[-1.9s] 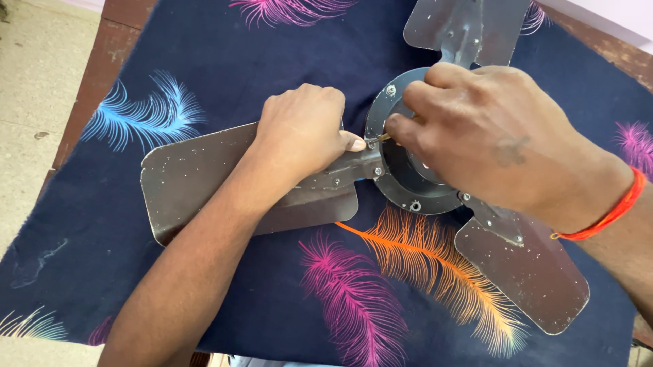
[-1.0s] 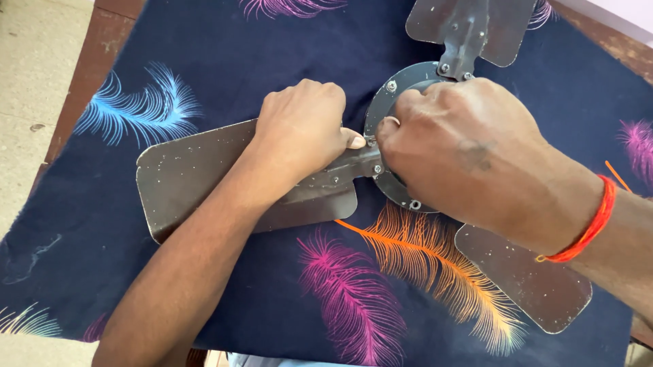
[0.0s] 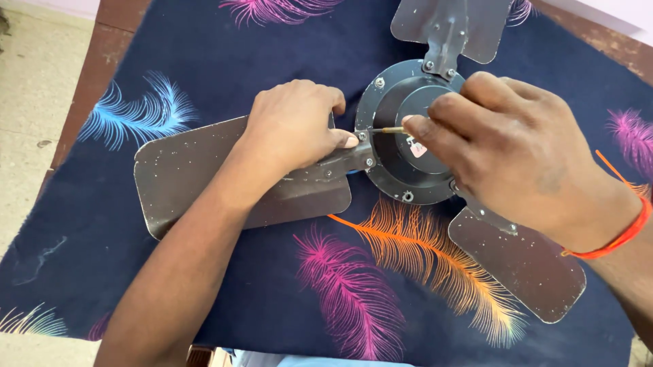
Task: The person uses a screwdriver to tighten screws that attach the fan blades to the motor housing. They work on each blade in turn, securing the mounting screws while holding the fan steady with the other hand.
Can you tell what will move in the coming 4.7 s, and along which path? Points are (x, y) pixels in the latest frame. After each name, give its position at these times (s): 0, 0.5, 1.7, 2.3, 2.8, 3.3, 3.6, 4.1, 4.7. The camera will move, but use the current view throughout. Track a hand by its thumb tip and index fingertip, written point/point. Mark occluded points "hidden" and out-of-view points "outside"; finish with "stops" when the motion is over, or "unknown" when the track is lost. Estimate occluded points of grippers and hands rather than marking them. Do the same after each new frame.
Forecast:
yellow-handled screwdriver: (404, 129) (417, 127) (396, 124) (382, 132) (413, 136) (403, 161) (400, 164) stops
left hand: (353, 144)/(336, 112) (352, 146)/(333, 120) (352, 142)/(336, 131) stops
right hand: (441, 145)/(411, 120) (428, 152)/(401, 130) (415, 134)/(421, 131) (423, 147)/(412, 121) (423, 157)/(406, 130) (433, 179)/(404, 166) (432, 181)/(396, 165) (434, 183)/(400, 165) (428, 183)/(394, 163)

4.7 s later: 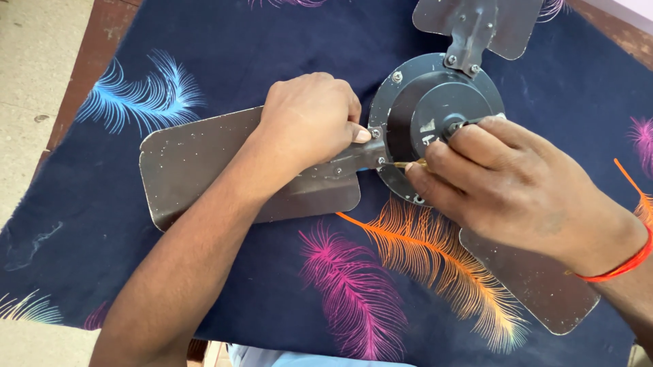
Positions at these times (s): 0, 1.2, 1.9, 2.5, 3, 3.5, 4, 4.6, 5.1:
yellow-handled screwdriver: (418, 163) (605, 163) (563, 170) (550, 165) (560, 163) (554, 168) (552, 168) (550, 168) (546, 169)
left hand: (366, 139)/(351, 128) (373, 142)/(362, 105) (455, 162)/(434, 95) stops
right hand: (451, 186)/(417, 164) (601, 164)/outside (548, 169)/(610, 170) (532, 167)/(597, 159) (545, 165)/(609, 153) (534, 169)/(610, 167) (538, 173)/(600, 165) (537, 174)/(603, 157) (528, 172)/(598, 154)

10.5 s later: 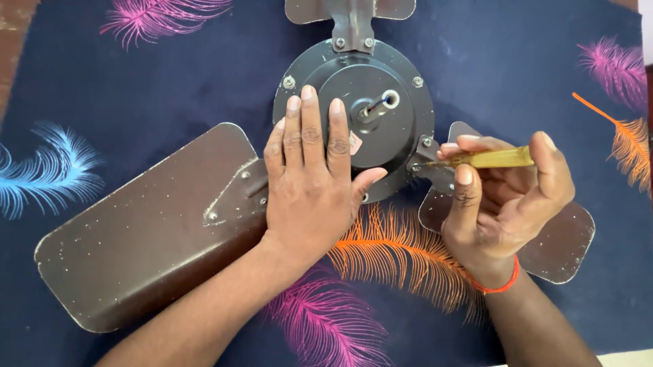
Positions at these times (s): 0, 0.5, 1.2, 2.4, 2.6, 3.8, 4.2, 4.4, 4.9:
yellow-handled screwdriver: (483, 159) (483, 156) (480, 166) (476, 168) (475, 163) (471, 168) (478, 162) (474, 162) (477, 152)
right hand: (464, 166)/(536, 146) (461, 161)/(538, 137) (459, 168)/(531, 155) (454, 169)/(523, 158) (452, 164)/(522, 152) (459, 174)/(514, 166) (468, 157)/(521, 156) (466, 153)/(517, 152) (460, 152)/(520, 139)

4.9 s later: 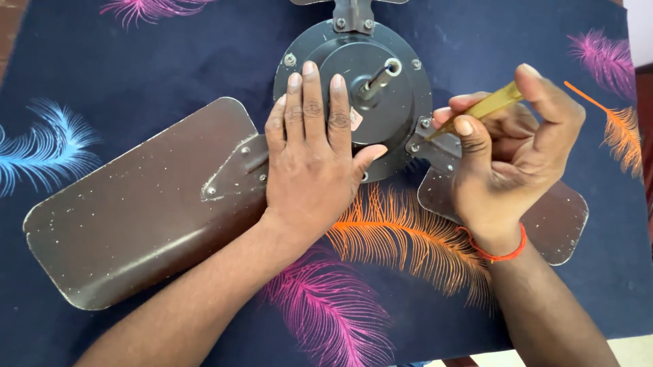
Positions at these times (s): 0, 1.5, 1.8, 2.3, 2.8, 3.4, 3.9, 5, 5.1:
yellow-handled screwdriver: (477, 110) (474, 113) (479, 114) (481, 103) (503, 101) (486, 116) (482, 114) (494, 121) (493, 123)
right hand: (460, 113)/(519, 89) (463, 111)/(514, 88) (465, 113)/(517, 90) (466, 106)/(516, 75) (486, 115)/(554, 70) (474, 122)/(528, 87) (469, 115)/(522, 89) (478, 127)/(542, 96) (475, 127)/(539, 95)

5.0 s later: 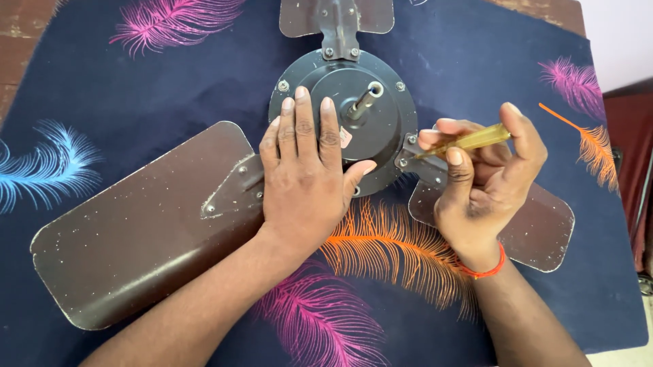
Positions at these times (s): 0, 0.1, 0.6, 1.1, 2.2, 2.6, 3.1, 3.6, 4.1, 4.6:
yellow-handled screwdriver: (466, 142) (465, 144) (464, 142) (458, 143) (495, 106) (485, 102) (475, 106) (465, 106) (481, 105) (473, 108)
right hand: (453, 147)/(505, 119) (450, 147)/(502, 119) (450, 148)/(500, 120) (444, 147)/(493, 121) (482, 111)/(542, 81) (466, 104)/(531, 71) (451, 101)/(516, 76) (460, 104)/(499, 71) (471, 103)/(515, 79) (467, 105)/(507, 80)

